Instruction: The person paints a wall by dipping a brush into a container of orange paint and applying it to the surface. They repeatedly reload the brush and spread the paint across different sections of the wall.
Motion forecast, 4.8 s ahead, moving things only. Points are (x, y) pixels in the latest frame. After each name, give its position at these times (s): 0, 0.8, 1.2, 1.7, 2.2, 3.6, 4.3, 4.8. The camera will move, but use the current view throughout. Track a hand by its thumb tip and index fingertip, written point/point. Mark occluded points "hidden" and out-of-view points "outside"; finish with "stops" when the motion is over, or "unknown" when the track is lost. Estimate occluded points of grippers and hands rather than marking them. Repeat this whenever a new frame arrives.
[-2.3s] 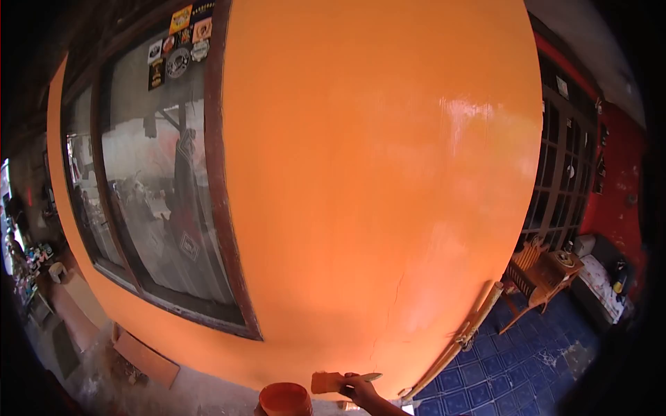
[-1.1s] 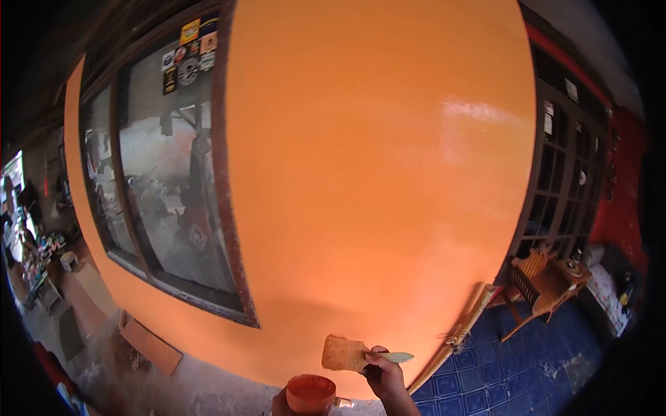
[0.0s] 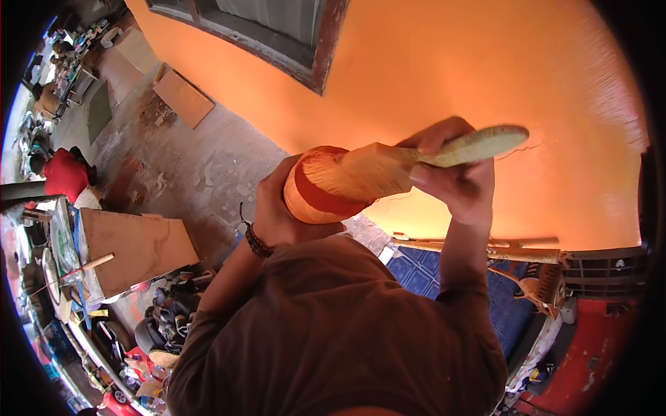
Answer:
wide paintbrush with pale green handle: (408, 162) (301, 186) (298, 186) (289, 176) (302, 124) (464, 108) hidden hidden
small orange paint container: (323, 188) (290, 200) (270, 177) (274, 167) (280, 174) (377, 151) (399, 120) (386, 96)
left hand: (341, 222)/(323, 154) (314, 224)/(280, 162) (296, 222)/(275, 146) (298, 212)/(283, 143) (299, 212)/(281, 140) (377, 176)/(379, 123) (406, 146)/(392, 104) (404, 116)/(393, 87)
right hand: (408, 173)/(422, 147) (301, 206)/(294, 190) (306, 200)/(288, 178) (303, 198)/(286, 175) (304, 118)/(301, 83) (489, 118)/(488, 97) unknown

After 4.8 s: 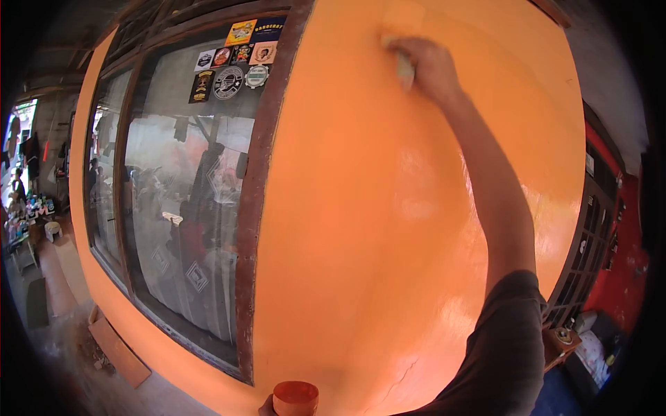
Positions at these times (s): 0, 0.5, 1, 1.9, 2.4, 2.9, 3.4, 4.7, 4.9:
wide paintbrush with pale green handle: (398, 54) (411, 40) hidden hidden (326, 369) (364, 299) (323, 370) (320, 397) (317, 410)
small orange paint container: (296, 399) (290, 394) (279, 401) outside outside outside outside outside outside
left hand: (310, 407)/(298, 391) (304, 406)/(291, 390) (294, 411)/(276, 391) outside outside outside outside outside outside
right hand: (406, 58)/(394, 43) (411, 33)/(406, 22) (408, 20)/(401, 14) (399, 143)/(395, 128) (329, 378)/(325, 374) (360, 295)/(356, 293) (322, 377)/(317, 371) (319, 400)/(315, 398) (315, 412)/(311, 406)

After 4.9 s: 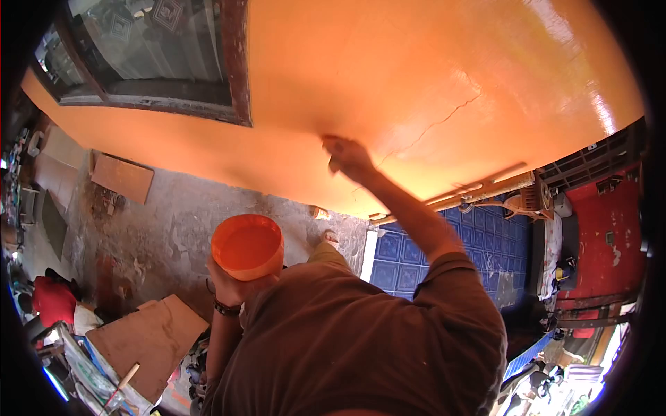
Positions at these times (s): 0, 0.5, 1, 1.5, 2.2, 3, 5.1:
wide paintbrush with pale green handle: (332, 152) (341, 141) outside (336, 142) (327, 173) (340, 208) (296, 210)
small orange paint container: (248, 248) (255, 242) (255, 243) (254, 236) (251, 242) (288, 258) (227, 223)
left hand: (277, 275)/(247, 231) (278, 265)/(248, 228) (283, 272)/(258, 228) (279, 265)/(255, 221) (276, 276)/(248, 228) (315, 283)/(292, 237) (239, 245)/(224, 225)
right hand: (330, 156)/(325, 146) (338, 148)/(336, 142) (430, 3)/outside (333, 148)/(330, 135) (327, 175)/(320, 168) (343, 201)/(345, 199) (307, 205)/(303, 193)

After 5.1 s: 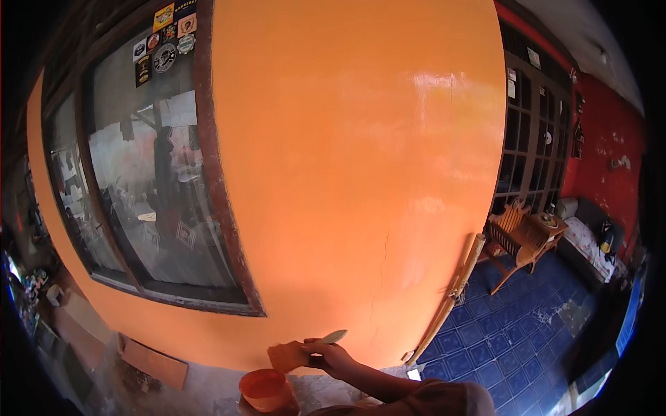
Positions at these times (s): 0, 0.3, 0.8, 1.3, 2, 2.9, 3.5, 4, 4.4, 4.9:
wide paintbrush with pale green handle: (304, 350) (301, 346) (338, 356) (324, 339) (268, 381) (257, 386) (267, 390) (259, 365) (259, 366) (270, 348)
small orange paint container: (265, 390) (264, 391) (284, 390) (294, 388) (271, 403) (263, 401) (258, 392) (267, 395) (267, 394) (267, 389)
left hand: (280, 404)/(263, 392) (275, 400)/(252, 388) (289, 397)/(272, 382) (304, 402)/(287, 375) (291, 414)/(257, 387) (286, 413)/(251, 386) (282, 408)/(252, 380) (285, 409)/(255, 380) stops
right hand: (308, 344)/(306, 340) (305, 338)/(303, 333) (344, 349)/(342, 345) (334, 339)/(336, 323) (273, 384)/(265, 375) (260, 392)/(252, 386) (277, 396)/(257, 385) (259, 368)/(255, 353) (257, 364)/(249, 350) (275, 337)/(271, 326)

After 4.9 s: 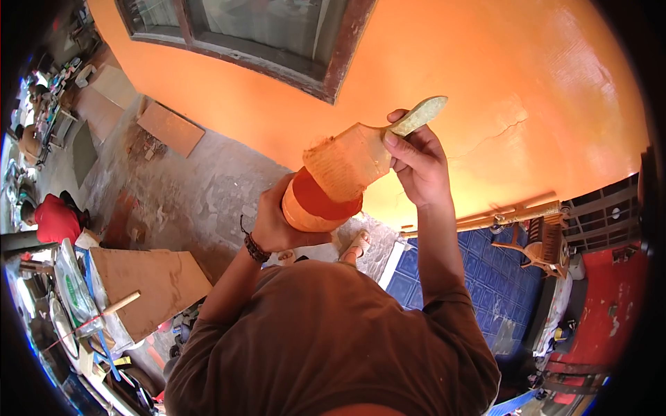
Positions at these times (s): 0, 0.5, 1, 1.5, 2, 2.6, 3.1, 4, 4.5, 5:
wide paintbrush with pale green handle: (373, 148) (412, 128) hidden hidden hidden hidden hidden outside (458, 14) (417, 77)
small orange paint container: (319, 200) (345, 183) (369, 129) (371, 75) (370, 55) (379, 55) (377, 67) (320, 77) (303, 97) (302, 116)
left hand: (330, 233)/(315, 174) (345, 202)/(342, 161) (376, 148)/(366, 117) (383, 91)/(366, 68) (390, 62)/(374, 43) (388, 66)/(373, 50) (392, 83)/(381, 66) (333, 85)/(319, 65) (314, 116)/(303, 85) unknown
right hand: (393, 137)/(391, 119) (437, 132)/(427, 120) unknown

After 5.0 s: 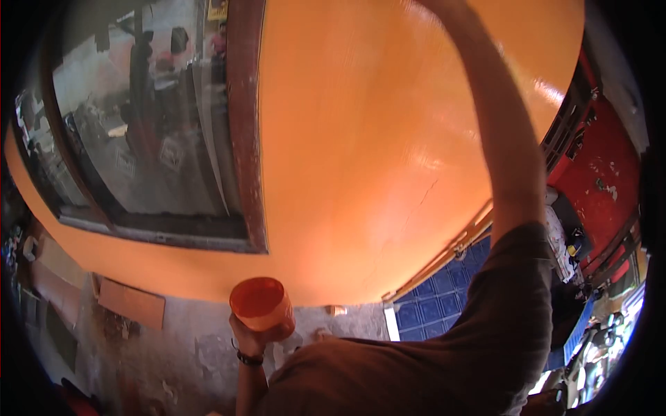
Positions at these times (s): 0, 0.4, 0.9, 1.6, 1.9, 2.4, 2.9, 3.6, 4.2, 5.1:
wide paintbrush with pale green handle: (329, 220) (323, 252) (367, 142) (390, 157) (327, 235) (334, 215) (320, 262) (314, 298) (356, 265) (391, 276)
small orange paint container: (257, 310) (265, 325) (267, 321) (270, 333) (275, 339) (287, 343) (272, 352) (266, 352) (294, 327) (352, 320)

